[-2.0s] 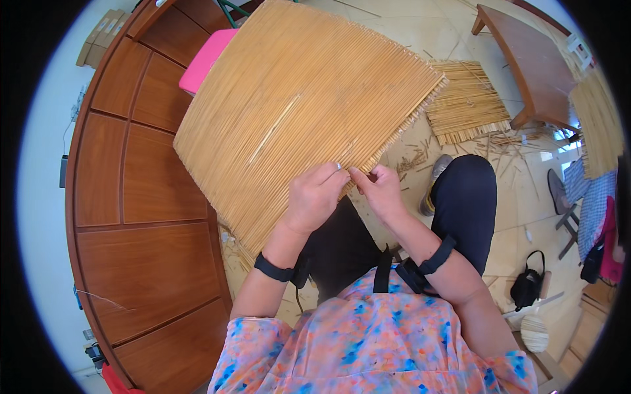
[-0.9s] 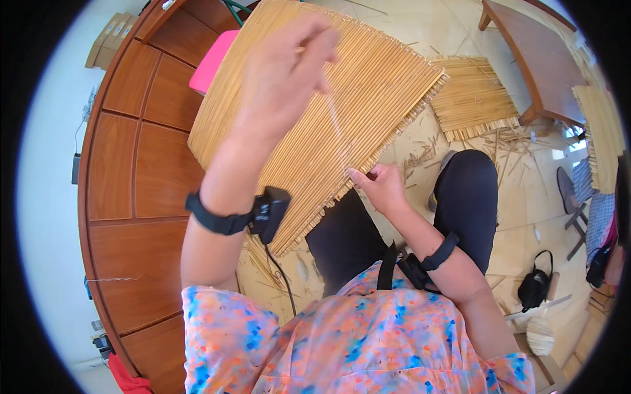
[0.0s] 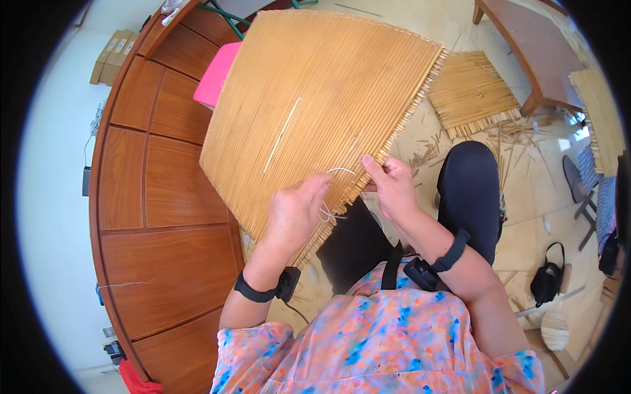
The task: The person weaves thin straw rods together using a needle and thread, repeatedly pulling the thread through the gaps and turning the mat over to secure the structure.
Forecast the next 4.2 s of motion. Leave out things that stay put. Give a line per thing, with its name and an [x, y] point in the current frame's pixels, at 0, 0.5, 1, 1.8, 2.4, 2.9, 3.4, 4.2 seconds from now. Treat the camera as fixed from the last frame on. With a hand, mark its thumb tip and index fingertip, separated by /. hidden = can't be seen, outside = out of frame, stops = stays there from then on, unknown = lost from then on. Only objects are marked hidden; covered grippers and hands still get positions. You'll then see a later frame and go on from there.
large woven straw mat: [311, 118] [421, 73] [402, 110] [368, 134] [366, 126] [367, 124] [366, 125] [348, 136]
needle with white thread: [330, 175] [427, 142] [392, 168] [369, 139] [379, 130] [381, 129] [385, 129] [363, 145]
left hand: [322, 188]/[324, 181] [410, 161]/[412, 148] [379, 170]/[383, 163] [357, 146]/[361, 141] [370, 152]/[374, 136] [371, 155]/[375, 137] [376, 153]/[379, 137] [347, 163]/[353, 147]
right hand: [365, 157]/[356, 160] [491, 111]/[480, 114] [426, 79]/[445, 92] [394, 120]/[404, 116] [407, 143]/[408, 123] [411, 143]/[408, 126] [412, 144]/[406, 129] [383, 159]/[376, 140]

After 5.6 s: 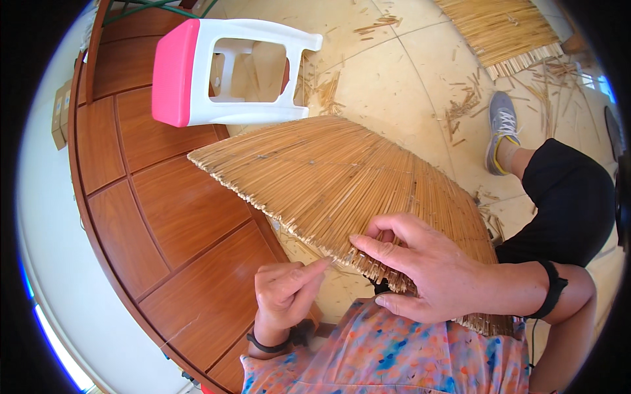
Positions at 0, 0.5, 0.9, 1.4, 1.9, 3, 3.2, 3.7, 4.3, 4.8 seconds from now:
large woven straw mat: [355, 192] [351, 195] [350, 194] [350, 194] [352, 194] [347, 201] [345, 202] [351, 197] [398, 174] [479, 36]
needle with white thread: [333, 260] [334, 262] [336, 264] [338, 262] [342, 262] [346, 256] [350, 246] [352, 223] stops
left hand: [317, 272]/[327, 257] [320, 273]/[327, 260] [326, 275]/[330, 260] [326, 283]/[331, 258] [329, 286]/[331, 260] [334, 264]/[335, 261] [338, 250]/[338, 254] [267, 211]/[248, 192] [224, 168]/[212, 168] [424, 144]/[402, 145]
right hand: [384, 299]/[356, 238] [382, 300]/[352, 242] [385, 297]/[352, 242] [386, 298]/[353, 241] [386, 299]/[353, 241] [393, 285]/[354, 237] [396, 279]/[355, 233] [393, 257]/[372, 204] [452, 352]/[443, 342] [384, 53]/[399, 61]

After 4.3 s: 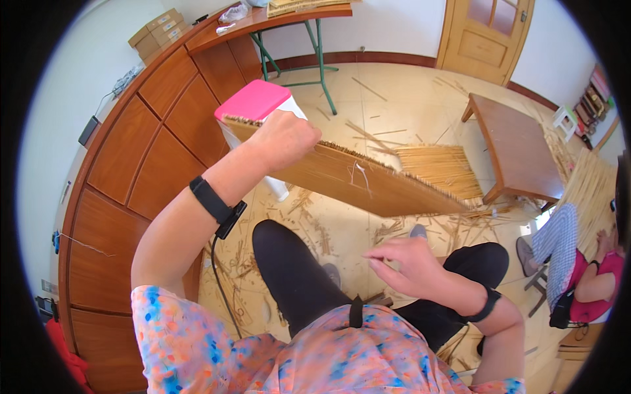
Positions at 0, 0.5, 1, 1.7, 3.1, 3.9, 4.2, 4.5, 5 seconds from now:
large woven straw mat: [355, 179] [398, 157] [393, 208] [388, 211] [384, 215] [379, 203] [378, 202] [378, 202] [374, 196]
needle with white thread: [358, 174] [358, 174] [383, 187] [413, 204] [339, 191] [391, 203] [390, 202] [389, 202] [385, 196]
left hand: [306, 146]/[301, 143] [365, 181]/[356, 182] [408, 239]/[404, 224] [413, 212]/[413, 207] [330, 172]/[335, 175] [382, 220]/[389, 212] [381, 219]/[388, 210] [380, 220]/[386, 210] [373, 217]/[379, 209]
right hand: [371, 262]/[365, 251] [363, 154]/[366, 163] [409, 204]/[410, 202] [420, 225]/[423, 222] [414, 206]/[424, 222] [412, 217]/[421, 228] [411, 217]/[422, 230] [411, 218]/[418, 227] [402, 214]/[412, 225]

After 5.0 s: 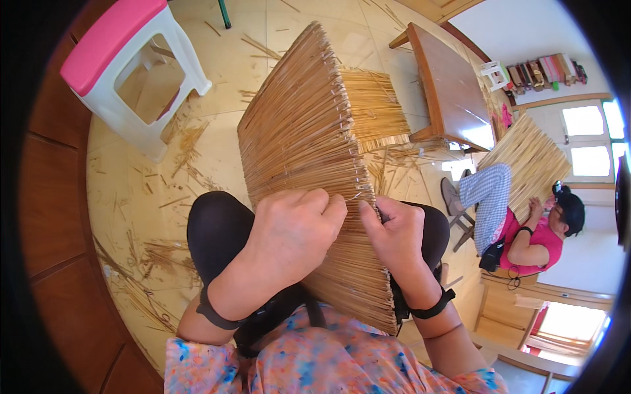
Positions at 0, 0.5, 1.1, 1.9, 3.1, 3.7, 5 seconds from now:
large woven straw mat: [310, 169] [247, 208] [242, 214] [237, 215] [240, 212] [243, 212] [244, 222]
needle with white thread: [352, 198] [231, 233] [189, 267] [186, 271] [186, 269] [187, 270] [200, 238]
left hand: [323, 221]/[332, 207] [219, 249]/[231, 233] [186, 273]/[197, 259] [189, 273]/[202, 259] [187, 270]/[203, 254] [191, 269]/[203, 258] [168, 191]/[179, 178]
right hand: [361, 204]/[375, 219] [282, 261]/[275, 231] [261, 298]/[246, 254] [260, 307]/[242, 264] [262, 302]/[243, 254] [265, 303]/[246, 255] [261, 286]/[246, 246]

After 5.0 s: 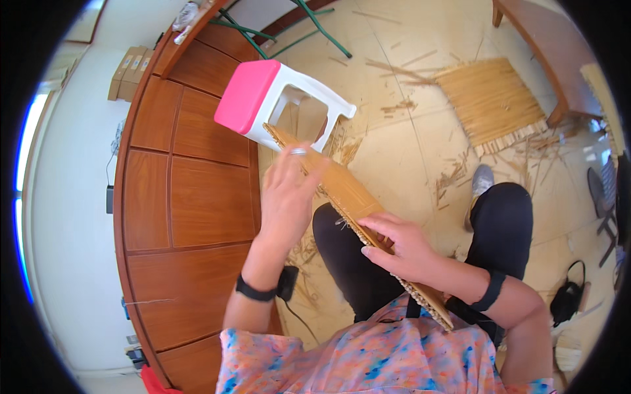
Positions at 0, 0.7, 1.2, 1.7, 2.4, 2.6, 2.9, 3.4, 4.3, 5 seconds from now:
large woven straw mat: [360, 207] [249, 209] [321, 173] [341, 168] [350, 164] [349, 162] [345, 166] [347, 162] [327, 190] [351, 172]
needle with white thread: [341, 223] [341, 223] [361, 231] [382, 239] [385, 234] [396, 245] [383, 225] [321, 207] [238, 217] [359, 252]
left hand: [308, 186]/[314, 178] [211, 246]/[206, 237] [323, 247]/[320, 247] [372, 255]/[368, 244] [381, 255]/[380, 251] [380, 257]/[382, 253] [369, 230]/[375, 231] [313, 232]/[325, 224] [236, 226]/[241, 218] [335, 265]/[344, 257]
right hand: [366, 254]/[362, 225] [360, 304]/[315, 286] [383, 240]/[382, 244] [388, 223]/[394, 224] [383, 233]/[384, 228] [381, 231]/[382, 223] [382, 231]/[384, 226] [378, 233]/[381, 223] [383, 232]/[380, 234] [379, 243]/[382, 229]

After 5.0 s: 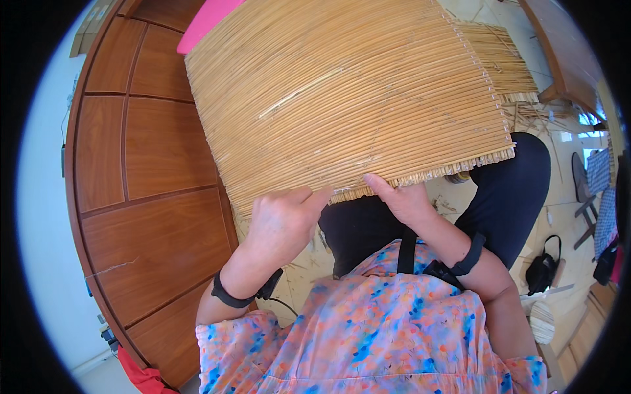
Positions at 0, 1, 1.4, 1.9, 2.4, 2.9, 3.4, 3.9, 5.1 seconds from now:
large woven straw mat: [335, 94] [337, 93] [337, 93] [359, 68] [530, 58] [402, 79] [308, 90] [343, 133] [351, 154]
needle with white thread: [340, 190] [342, 189] [343, 189] [385, 178] [527, 186] [397, 106] [317, 153] [341, 164] [317, 216]
left hand: [314, 204]/[325, 194] [319, 205]/[325, 198] [320, 205]/[326, 198] [364, 157]/[356, 156] [507, 139]/[507, 137] [371, 100]/[381, 95] [310, 141]/[319, 132] [328, 172]/[334, 163] [313, 216]/[316, 206]
right hand: [366, 180]/[368, 164] [367, 179]/[368, 163] [368, 177]/[371, 161] [429, 131]/[431, 120] [565, 130]/[553, 124] [407, 68]/[421, 73] [309, 112]/[320, 101] [334, 156]/[335, 139] [366, 226]/[345, 186]

